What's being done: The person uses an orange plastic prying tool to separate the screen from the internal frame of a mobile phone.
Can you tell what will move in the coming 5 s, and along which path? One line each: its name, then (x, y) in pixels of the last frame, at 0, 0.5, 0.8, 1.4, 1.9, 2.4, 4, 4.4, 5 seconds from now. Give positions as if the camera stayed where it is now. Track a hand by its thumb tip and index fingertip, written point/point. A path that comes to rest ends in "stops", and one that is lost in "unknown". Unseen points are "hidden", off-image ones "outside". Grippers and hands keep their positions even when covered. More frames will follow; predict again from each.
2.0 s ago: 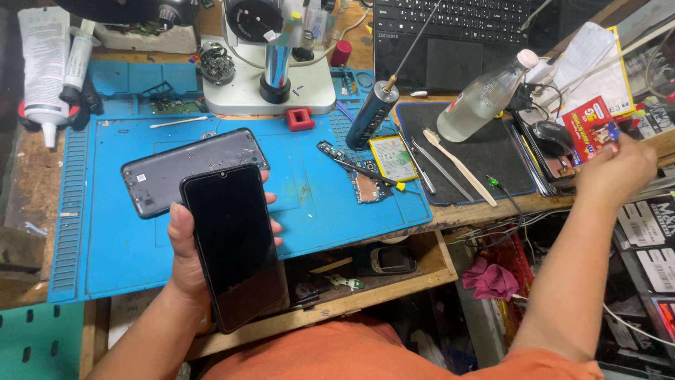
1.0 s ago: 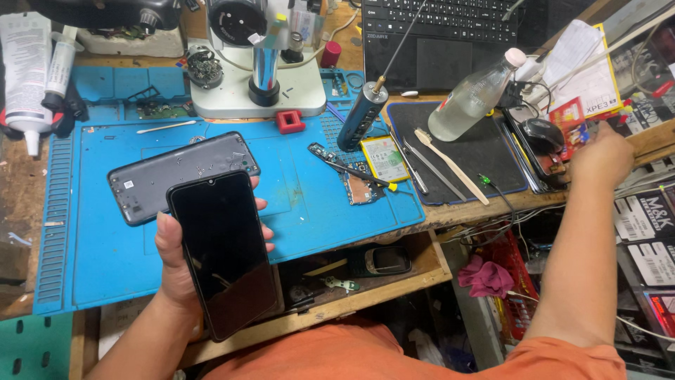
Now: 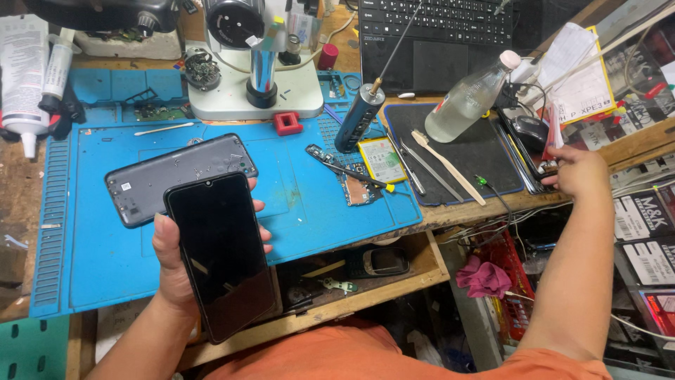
orange plastic prying sheet: hidden hidden hidden hidden hidden hidden (551, 198) (465, 257) (360, 194)
red printed card: (553, 132) (589, 116) (554, 124) hidden hidden hidden hidden hidden hidden
left hand: (151, 221)/(244, 182) (151, 220)/(241, 183) (151, 222)/(240, 182) (145, 223)/(239, 183) (144, 221)/(238, 183) (139, 220)/(238, 181) (151, 228)/(245, 187) (159, 233)/(249, 191) (161, 236)/(252, 202)
right hand: (558, 160)/(545, 146) (609, 131)/(611, 124) (568, 126)/(567, 129) (565, 120)/(562, 117) (558, 124)/(560, 122) (557, 129)/(564, 129) (600, 207)/(603, 187) (405, 201)/(420, 191) (274, 188)/(270, 176)

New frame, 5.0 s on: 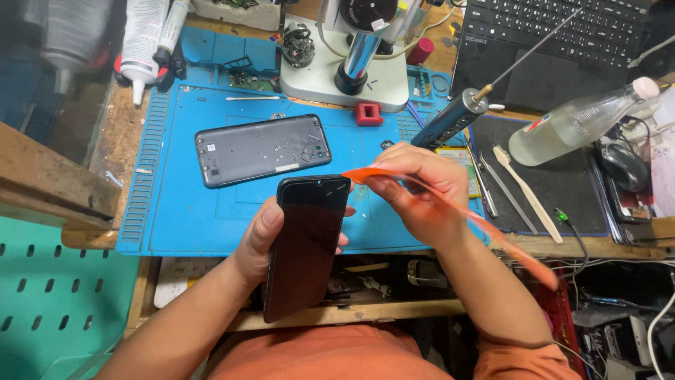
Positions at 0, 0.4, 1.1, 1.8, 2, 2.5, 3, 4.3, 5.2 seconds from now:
orange plastic prying sheet: (464, 214) (447, 228) (406, 241) (425, 227) (413, 231) (411, 247) (416, 240) (412, 246) (426, 226)
left hand: (267, 212)/(338, 192) (268, 207)/(337, 190) (268, 209)/(338, 197) (269, 205)/(337, 186) (269, 208)/(340, 187) (280, 212)/(341, 203) (287, 223)/(340, 199) (288, 221)/(341, 210) (289, 216)/(340, 195)
right hand: (370, 185)/(371, 173) (352, 180)/(357, 168) (352, 206)/(349, 171) (355, 187)/(349, 166) (355, 187)/(349, 168) (343, 204)/(339, 175) (349, 187)/(343, 175) (339, 204)/(340, 176) (361, 181)/(349, 173)

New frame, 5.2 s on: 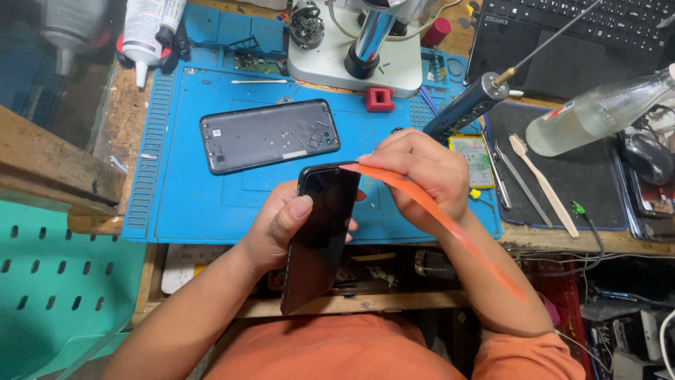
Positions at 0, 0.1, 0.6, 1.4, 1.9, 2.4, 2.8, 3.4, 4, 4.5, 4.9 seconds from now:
black smartphone: (320, 236) (320, 237) (322, 233) (322, 239) (324, 239) (327, 242) (324, 241) (323, 243) (323, 228) (341, 197) (347, 205)
orange plastic prying sheet: (443, 216) (448, 211) (452, 217) (438, 216) (431, 240) (423, 253) (430, 245) (432, 245) (463, 200) (517, 203) (488, 251)
left hand: (301, 203)/(352, 183) (303, 203)/(353, 180) (301, 207)/(351, 179) (310, 216)/(355, 188) (311, 220)/(358, 197) (320, 218)/(358, 201) (314, 216)/(356, 202) (321, 215)/(354, 211) (292, 181)/(366, 168) (313, 203)/(331, 176) (326, 216)/(340, 193)
right hand: (375, 168)/(364, 160) (372, 165)/(366, 160) (359, 161)/(364, 152) (365, 167)/(364, 164) (367, 179)/(363, 166) (353, 196)/(355, 171) (352, 196)/(354, 170) (353, 207)/(345, 176) (375, 167)/(373, 159) (422, 184)/(423, 169) (424, 201)/(429, 192)

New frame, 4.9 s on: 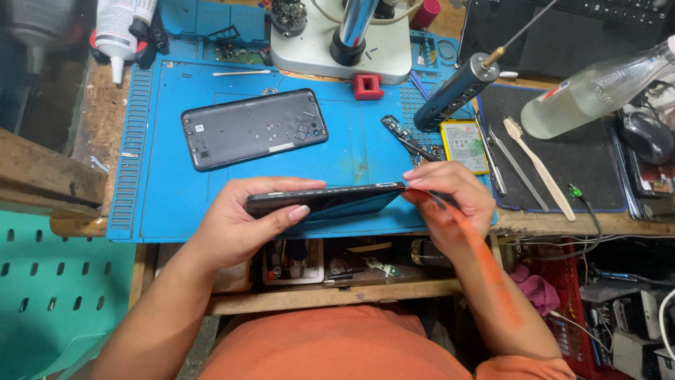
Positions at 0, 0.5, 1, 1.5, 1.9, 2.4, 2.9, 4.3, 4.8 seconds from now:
orange plastic prying sheet: (474, 243) (453, 264) (440, 270) (431, 274) (419, 277) (414, 279) (405, 280) (394, 279) (390, 281)
left hand: (305, 214)/(320, 189) (304, 225)/(320, 199) stops
right hand: (408, 194)/(412, 185) (401, 207)/(410, 189) (389, 213)/(397, 192) (377, 216)/(386, 194) (372, 216)/(379, 195) (363, 217)/(371, 197) (358, 221)/(366, 196) (345, 219)/(352, 198) (339, 215)/(347, 198)

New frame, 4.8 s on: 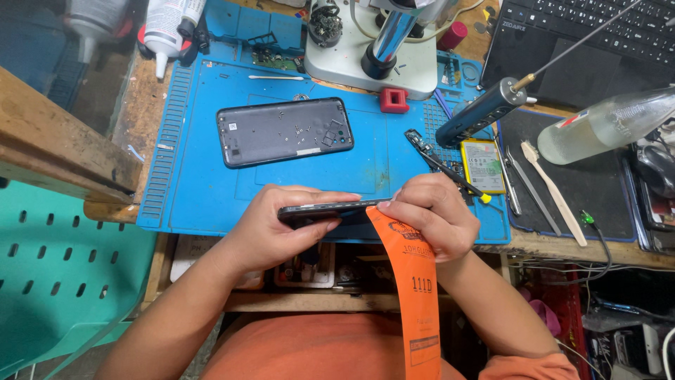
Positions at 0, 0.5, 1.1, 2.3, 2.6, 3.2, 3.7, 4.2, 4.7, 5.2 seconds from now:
black smartphone: (353, 210) (353, 210) (353, 205) (345, 205) (355, 207) (362, 222) stops
orange plastic prying sheet: (420, 286) (412, 288) (419, 280) (478, 256) (495, 262) (470, 295) (524, 287) (495, 297) (472, 297) (450, 296)
left hand: (332, 227)/(355, 202) (332, 227)/(356, 200) (335, 221)/(352, 194) (335, 220)/(352, 192) (334, 225)/(351, 196) (337, 236)/(362, 213) stops
right hand: (371, 218)/(382, 202) (368, 221)/(376, 203) (374, 222)/(380, 199) (420, 198)/(415, 188) (437, 203)/(436, 189) (444, 240)/(454, 221) (454, 244)/(459, 220) (447, 244)/(453, 224) (431, 251)/(433, 221) (414, 239)/(419, 221)

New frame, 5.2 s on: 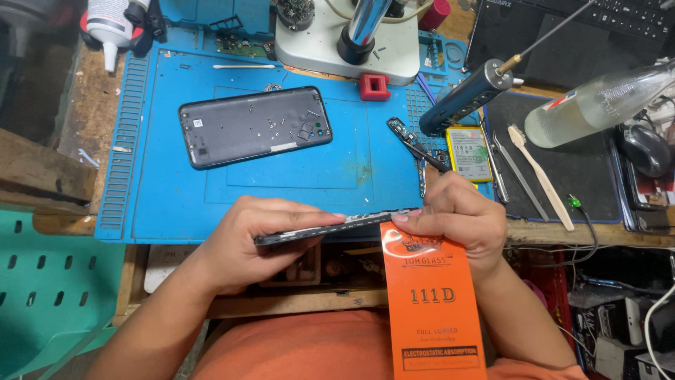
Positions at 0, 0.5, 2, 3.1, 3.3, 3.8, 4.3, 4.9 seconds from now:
black smartphone: (337, 227) (338, 227) (330, 225) (337, 208) (341, 209) (338, 200) (343, 213) (338, 214)
orange plastic prying sheet: (431, 297) (432, 292) (375, 299) (414, 274) (417, 284) (373, 278) (370, 299) (353, 302)
left hand: (312, 243)/(337, 219) (311, 244)/(337, 217) (312, 241)/(335, 216) (327, 238)/(338, 208) (335, 239)/(348, 205) (335, 215)/(341, 191) (333, 229)/(346, 204) (331, 231)/(343, 205)
right hand: (394, 238)/(398, 219) (396, 248)/(394, 219) (347, 234)/(345, 227) (371, 235)/(364, 208) (374, 232)/(371, 202) (367, 231)/(360, 202) (362, 239)/(359, 212) (345, 245)/(345, 217)

